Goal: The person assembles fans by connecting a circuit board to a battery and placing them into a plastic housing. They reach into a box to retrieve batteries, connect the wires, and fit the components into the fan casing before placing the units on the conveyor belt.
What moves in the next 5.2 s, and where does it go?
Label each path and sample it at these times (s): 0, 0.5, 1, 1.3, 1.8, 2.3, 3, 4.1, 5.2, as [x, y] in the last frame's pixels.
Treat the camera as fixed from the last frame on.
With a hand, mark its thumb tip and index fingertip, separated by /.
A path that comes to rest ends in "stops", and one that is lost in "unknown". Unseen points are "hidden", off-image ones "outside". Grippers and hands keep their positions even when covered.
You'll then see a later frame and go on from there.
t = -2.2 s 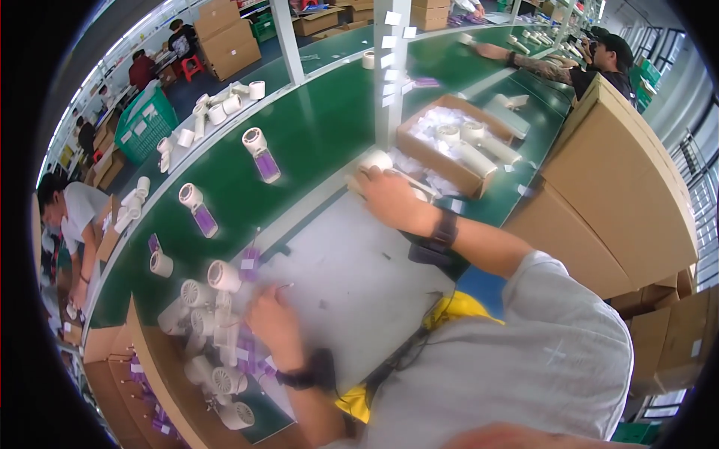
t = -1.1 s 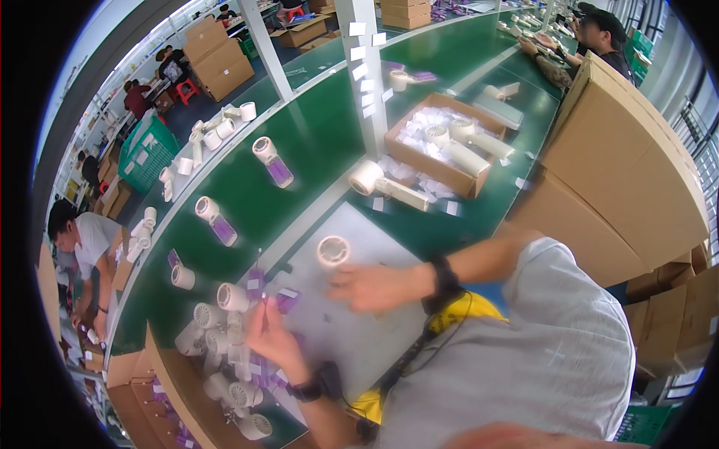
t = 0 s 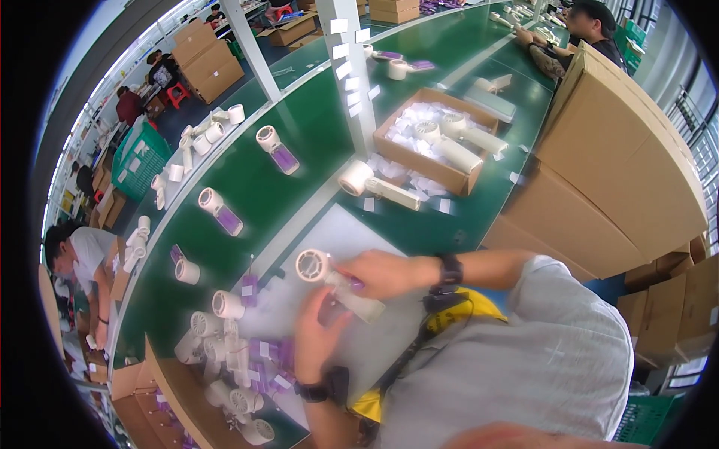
white fan housing: [334, 283] [317, 286] [314, 283] [314, 284] [315, 285] [315, 285] [323, 291] [319, 281] [322, 291]
purple battery pack: [353, 284] [334, 292] [331, 309] [329, 311] [328, 309] [328, 310] [348, 303] hidden [349, 292]
left hand: [343, 312]/[330, 289] [326, 305]/[313, 290] [322, 316]/[318, 307] [321, 320]/[314, 307] [321, 323]/[312, 307] [311, 318]/[313, 308] [345, 310]/[339, 296] [313, 304]/[321, 303] [342, 303]/[344, 299]
right hand: [353, 290]/[334, 272] [342, 296]/[320, 278] [334, 313]/[319, 304] [332, 317]/[313, 304] [331, 320]/[308, 301] [334, 313]/[313, 302] [357, 308]/[338, 296] [328, 307]/[332, 301] [353, 295]/[347, 295]

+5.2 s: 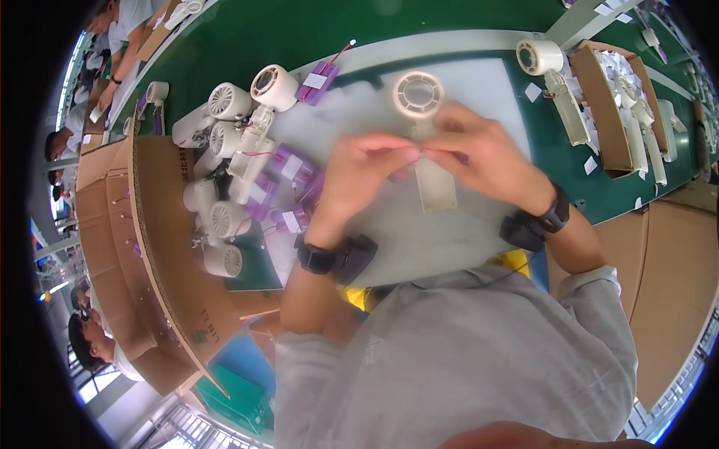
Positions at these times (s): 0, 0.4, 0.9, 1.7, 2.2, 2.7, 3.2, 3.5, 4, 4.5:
purple battery pack: [461, 158] [465, 167] [465, 164] [450, 180] [455, 182] stops
left hand: [412, 154]/[416, 150] [414, 171]/[419, 141] [414, 163]/[413, 134] [419, 153]/[428, 123] [422, 154]/[429, 133] [432, 164]/[441, 145] [419, 165]/[426, 145] [416, 166]/[422, 148] [414, 157]/[416, 128] [424, 165]/[427, 129]
right hand: [433, 155]/[427, 150] [441, 164]/[429, 156] [440, 162]/[433, 152] [434, 151]/[432, 128] [442, 154]/[436, 128] [446, 157]/[440, 136] [436, 159]/[428, 139] [430, 161]/[424, 139] [430, 148]/[427, 130] [439, 149]/[439, 133]

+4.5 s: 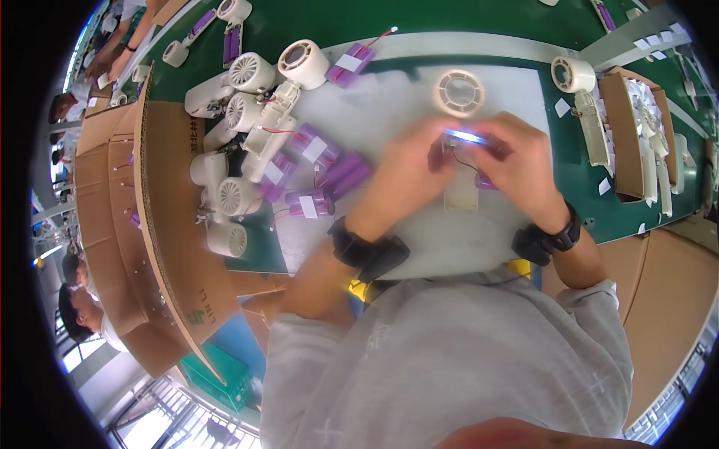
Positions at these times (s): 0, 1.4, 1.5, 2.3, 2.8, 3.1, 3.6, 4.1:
white fan housing: [460, 130] [460, 130] [460, 130] [460, 130] [460, 130] [460, 130] [449, 142] [451, 142]
purple battery pack: [488, 181] [488, 181] [488, 181] [502, 178] [506, 175] [491, 174] [486, 169] [490, 165]
left hand: [449, 161]/[458, 126] [454, 152]/[467, 124] [453, 151]/[466, 126] [455, 156]/[475, 140] [459, 158]/[475, 140] [444, 159]/[460, 140] [435, 151]/[446, 132] [437, 150]/[452, 129]
right hand: [468, 148]/[469, 132] [471, 152]/[472, 137] [470, 151]/[473, 136] [517, 190]/[523, 178] [520, 184]/[522, 178] [508, 183]/[510, 176] [538, 155]/[539, 149] [490, 175]/[489, 147]

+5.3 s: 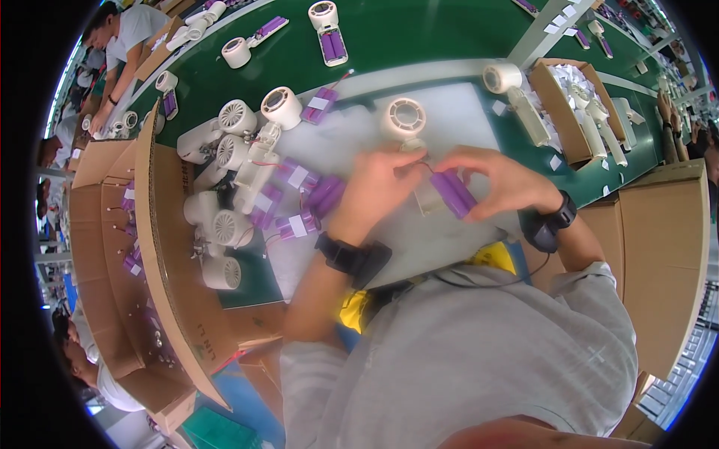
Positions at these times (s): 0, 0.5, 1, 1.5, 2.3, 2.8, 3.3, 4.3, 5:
white fan housing: [415, 152] [415, 152] [416, 151] [412, 147] [410, 149] [394, 18] [420, 6] stops
purple battery pack: [453, 193] [431, 193] [430, 188] [424, 183] [426, 189] [404, 33] [457, 27] stops
white fan housing: [517, 100] [517, 100] [517, 100] [517, 100] [517, 100] [517, 100] [517, 100] [454, 114] [415, 142]
purple battery pack: [319, 104] [319, 104] [319, 104] [319, 104] [319, 104] [319, 104] [429, 108] [521, 168] [441, 146]
left hand: [416, 168]/[423, 149] [415, 167]/[424, 148] [413, 167]/[426, 148] [422, 184]/[426, 149] [426, 183]/[428, 147] [396, 155]/[394, 140] [368, 139]/[362, 119] [400, 161]/[397, 136] [414, 174]/[409, 152]
right hand: [470, 218]/[437, 172] [444, 215]/[427, 170] [445, 212]/[435, 182] [436, 208]/[427, 173] [443, 211]/[424, 169] [368, 72]/[368, 57] [429, 77]/[428, 87] [473, 125]/[484, 134] [423, 150]/[428, 142]

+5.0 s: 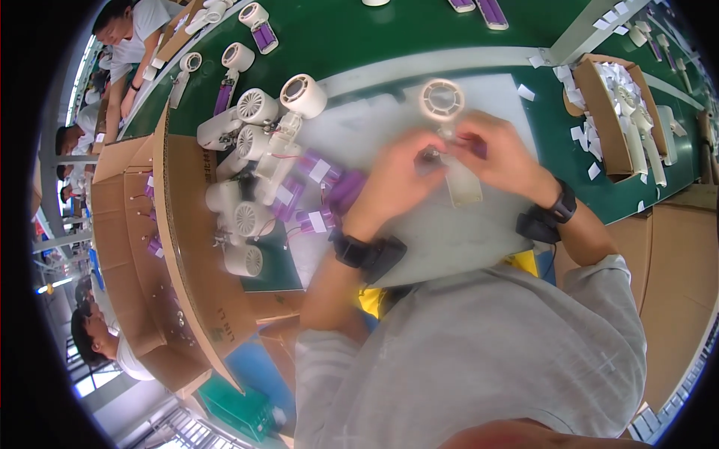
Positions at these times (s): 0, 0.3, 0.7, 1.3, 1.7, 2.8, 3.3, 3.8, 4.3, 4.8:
purple battery pack: [476, 147] [470, 162] [468, 161] [471, 169] [474, 166] [479, 160] [475, 162] [478, 155] [473, 162] [469, 159]
left hand: [446, 172]/[442, 148] [445, 172]/[440, 150] [445, 169]/[439, 143] [422, 174]/[435, 156] [431, 167]/[434, 152] [427, 170]/[430, 153] [429, 171]/[434, 149] [422, 171]/[428, 151] [421, 166]/[428, 142] [426, 165]/[432, 137]
right hand: [457, 147]/[463, 138] [457, 160]/[455, 150] [454, 160]/[450, 149] [456, 170]/[449, 152] [453, 166]/[446, 152] [453, 166]/[446, 158] [455, 170]/[448, 163] [454, 164]/[446, 158] [449, 167]/[443, 158] [450, 161]/[444, 137]

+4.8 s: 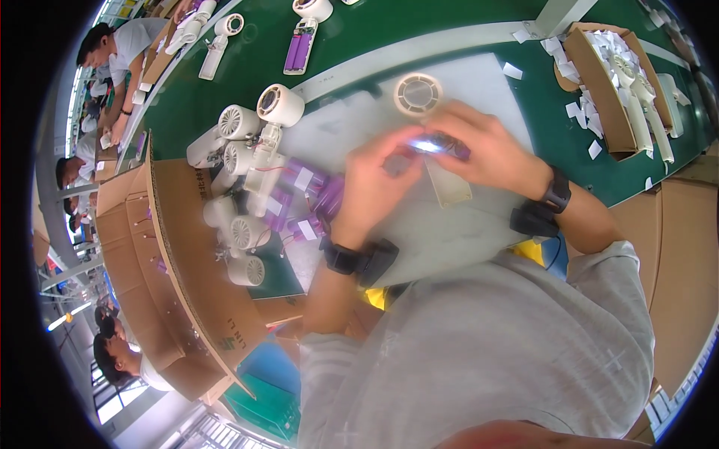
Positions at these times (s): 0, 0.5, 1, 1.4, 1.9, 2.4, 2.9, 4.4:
purple battery pack: [457, 150] [454, 151] [454, 146] [459, 144] [463, 143] [464, 142] [470, 144] [496, 141]
left hand: [415, 159]/[419, 130] [413, 157]/[417, 133] [413, 152]/[416, 129] [418, 153]/[423, 131] [421, 152]/[427, 132] [421, 154]/[425, 136] [429, 155]/[435, 138] [442, 158]/[442, 126]
right hand: [439, 153]/[429, 129] [435, 154]/[427, 129] [435, 150]/[426, 128] [437, 148]/[428, 127] [441, 147]/[432, 123] [442, 148]/[431, 126] [448, 146]/[436, 124] [463, 145]/[450, 122]

